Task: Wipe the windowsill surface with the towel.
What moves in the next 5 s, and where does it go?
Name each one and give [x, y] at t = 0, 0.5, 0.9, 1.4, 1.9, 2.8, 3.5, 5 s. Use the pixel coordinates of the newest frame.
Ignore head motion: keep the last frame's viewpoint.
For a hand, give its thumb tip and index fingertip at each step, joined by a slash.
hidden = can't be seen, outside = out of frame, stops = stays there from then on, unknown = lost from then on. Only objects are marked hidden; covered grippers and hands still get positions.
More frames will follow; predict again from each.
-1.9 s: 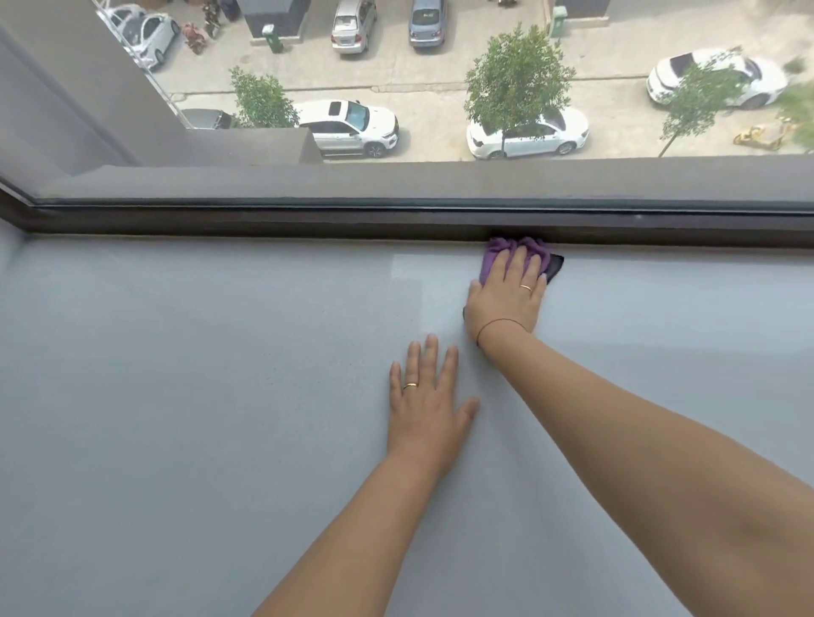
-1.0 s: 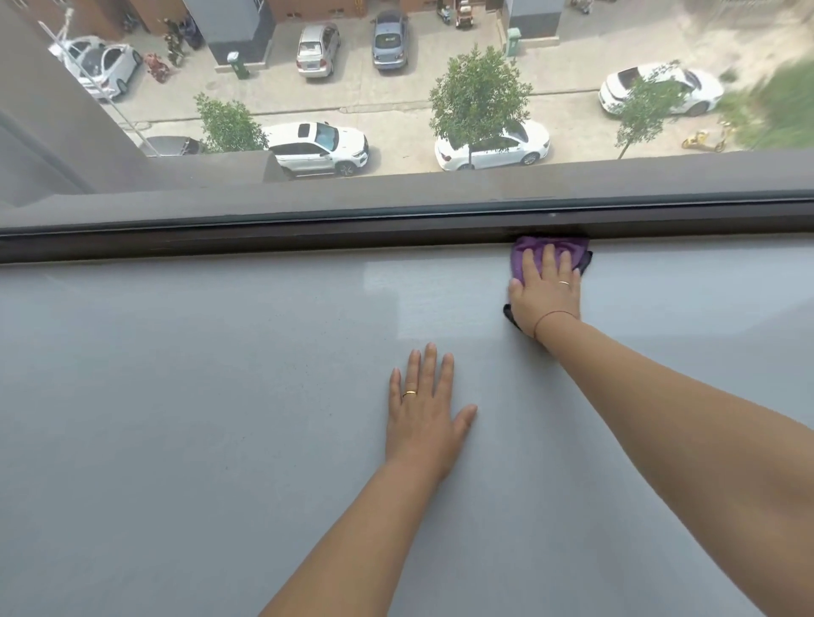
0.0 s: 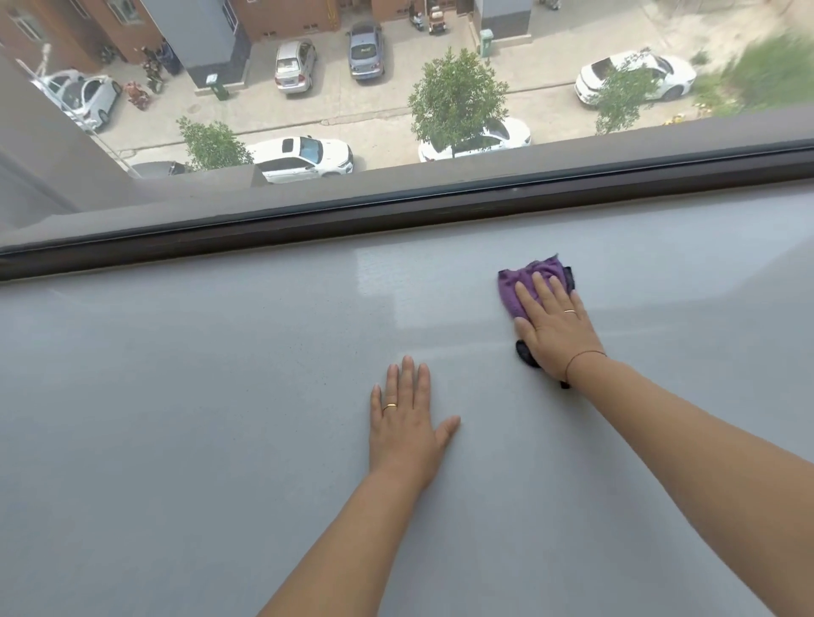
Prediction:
purple towel with black trim: [534, 285] [504, 352] [454, 411] [460, 463] [499, 507] outside [782, 575] [639, 476]
left hand: [451, 406]/[415, 357] [455, 479]/[426, 420] [446, 516]/[419, 454] [434, 541]/[411, 477] [417, 549]/[392, 491] outside/[407, 578] outside/[523, 552] [611, 537]/[561, 493]
right hand: [519, 313]/[522, 279] [498, 385]/[494, 343] [444, 454]/[435, 407] [437, 508]/[450, 452] [465, 551]/[471, 493] outside/[528, 610] outside/[760, 561] [657, 517]/[622, 467]

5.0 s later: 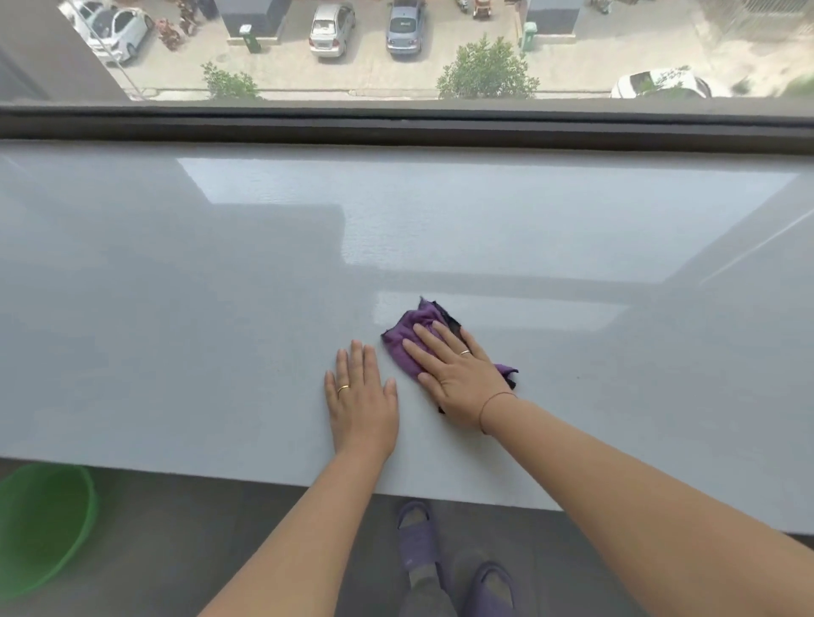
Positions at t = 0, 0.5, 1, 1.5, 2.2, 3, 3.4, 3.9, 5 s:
purple towel with black trim: [421, 335] [416, 307] [418, 265] [410, 242] [457, 208] [441, 181] [475, 161] [439, 157] [539, 183]
left hand: [386, 373]/[360, 339] [384, 331]/[368, 298] [395, 283]/[377, 258] [398, 284]/[383, 280] [397, 291]/[382, 268] [417, 249]/[393, 216] [421, 246]/[402, 212] [433, 239]/[409, 204] [492, 240]/[473, 211]
right hand: [424, 363]/[413, 329] [421, 333]/[408, 301] [411, 299]/[400, 270] [404, 273]/[397, 244] [451, 229]/[451, 203] [419, 201]/[419, 179] [457, 179]/[461, 158] [425, 174]/[423, 154] [524, 200]/[531, 176]

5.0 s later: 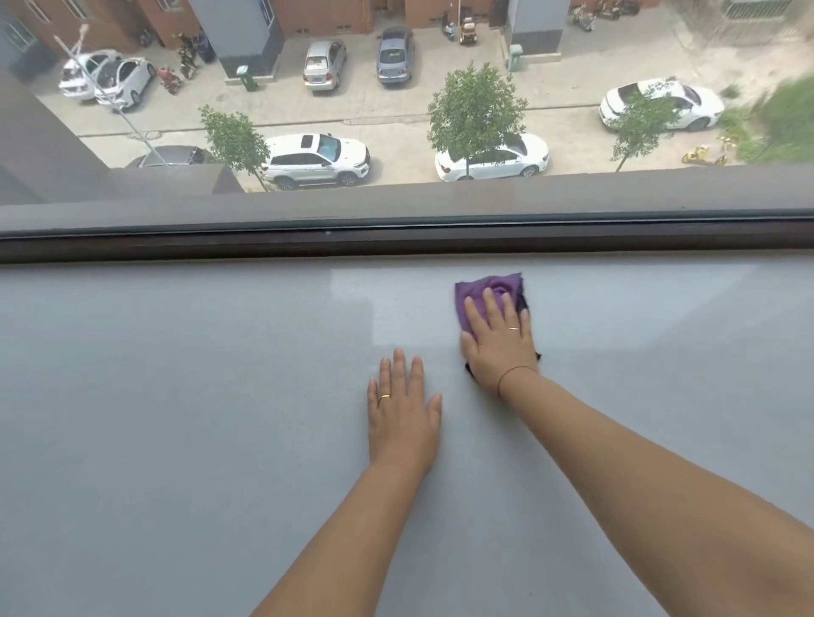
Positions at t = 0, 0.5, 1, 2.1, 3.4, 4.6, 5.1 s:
purple towel with black trim: [491, 302] [577, 327] [553, 376] [521, 554] outside [677, 595] [719, 510]
left hand: [432, 387]/[410, 348] [444, 422]/[416, 375] [450, 496]/[414, 441] outside/[432, 578] outside outside/[581, 581] outside/[574, 573]
right hand: [473, 324]/[482, 291] [538, 343]/[556, 311] [525, 400]/[537, 358] [494, 599]/[502, 533] outside outside/[657, 572] [680, 550]/[683, 488]

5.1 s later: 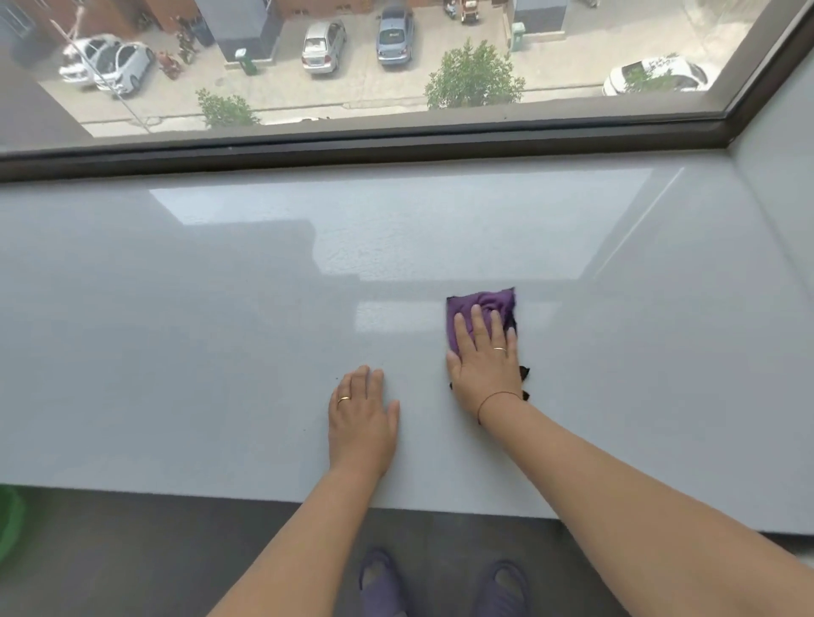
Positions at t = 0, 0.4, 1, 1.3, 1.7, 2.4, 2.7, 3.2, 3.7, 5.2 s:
purple towel with black trim: [482, 321] [503, 271] [512, 231] [415, 247] [506, 209] [432, 189] [485, 171] [422, 172] [453, 179] [595, 224]
left hand: [392, 394]/[374, 362] [401, 348]/[375, 313] [393, 308]/[371, 277] [398, 288]/[378, 257] [405, 279]/[387, 247] [420, 249]/[402, 216] [420, 249]/[403, 223] [416, 250]/[399, 223] [452, 245]/[436, 210] [511, 312]/[477, 280]
right hand: [452, 348]/[463, 309] [488, 301]/[489, 269] [493, 253]/[500, 226] [402, 277]/[399, 247] [475, 226]/[490, 201] [414, 210]/[419, 187] [469, 190]/[478, 167] [419, 192]/[418, 171] [439, 201]/[441, 179] [569, 251]/[572, 221]

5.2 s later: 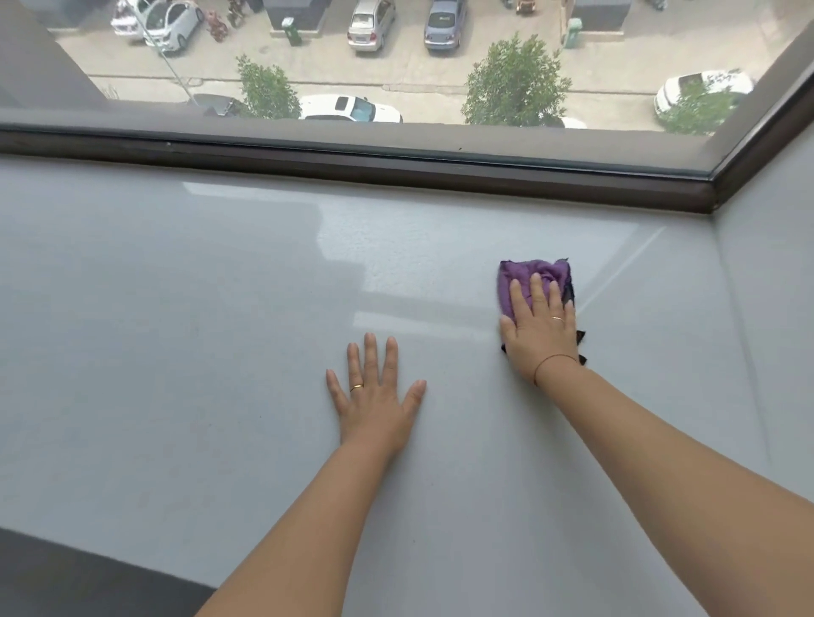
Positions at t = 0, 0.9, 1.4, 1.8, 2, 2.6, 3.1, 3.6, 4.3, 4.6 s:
purple towel with black trim: [535, 288] [566, 390] [537, 458] [449, 519] [569, 552] outside [650, 515] [632, 419] [554, 356] [647, 320]
left hand: [418, 377]/[386, 335] [407, 484]/[386, 420] [377, 538]/[360, 470] [377, 545]/[362, 477] [371, 561]/[355, 495] [401, 578]/[399, 518] [459, 549]/[451, 484] [507, 483]/[495, 425] [521, 415]/[503, 364] [522, 401]/[501, 352]
right hand: [502, 314]/[513, 278] [538, 417]/[552, 377] [516, 496]/[529, 446] [435, 568]/[442, 511] [527, 577]/[551, 525] [599, 615]/[640, 575] [586, 528]/[617, 482] [582, 438]/[604, 396] [538, 390]/[537, 347] [603, 340]/[617, 304]

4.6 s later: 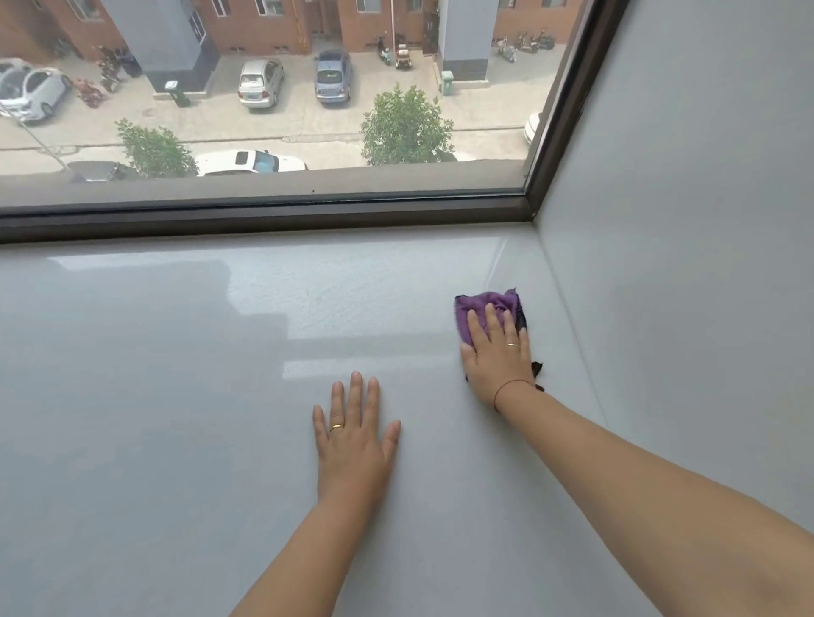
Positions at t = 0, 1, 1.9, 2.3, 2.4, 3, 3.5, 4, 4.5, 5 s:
purple towel with black trim: [491, 318] [472, 244] [517, 232] [527, 257] [529, 263] [510, 331] [526, 412] [584, 513] [597, 480] [564, 369]
left hand: [392, 415]/[366, 373] [414, 344]/[390, 303] [436, 322]/[419, 282] [469, 347]/[456, 302] [467, 352]/[453, 306] [471, 393]/[455, 344] [470, 461]/[451, 405] [497, 561]/[471, 493] [503, 551]/[476, 482] [494, 421]/[475, 368]
right hand: [460, 343]/[466, 309] [453, 266]/[457, 242] [499, 246]/[513, 224] [510, 280]/[519, 253] [505, 285]/[521, 257] [491, 357]/[509, 321] [511, 449]/[519, 402] [567, 560]/[575, 501] [560, 513]/[591, 464] [533, 393]/[562, 357]

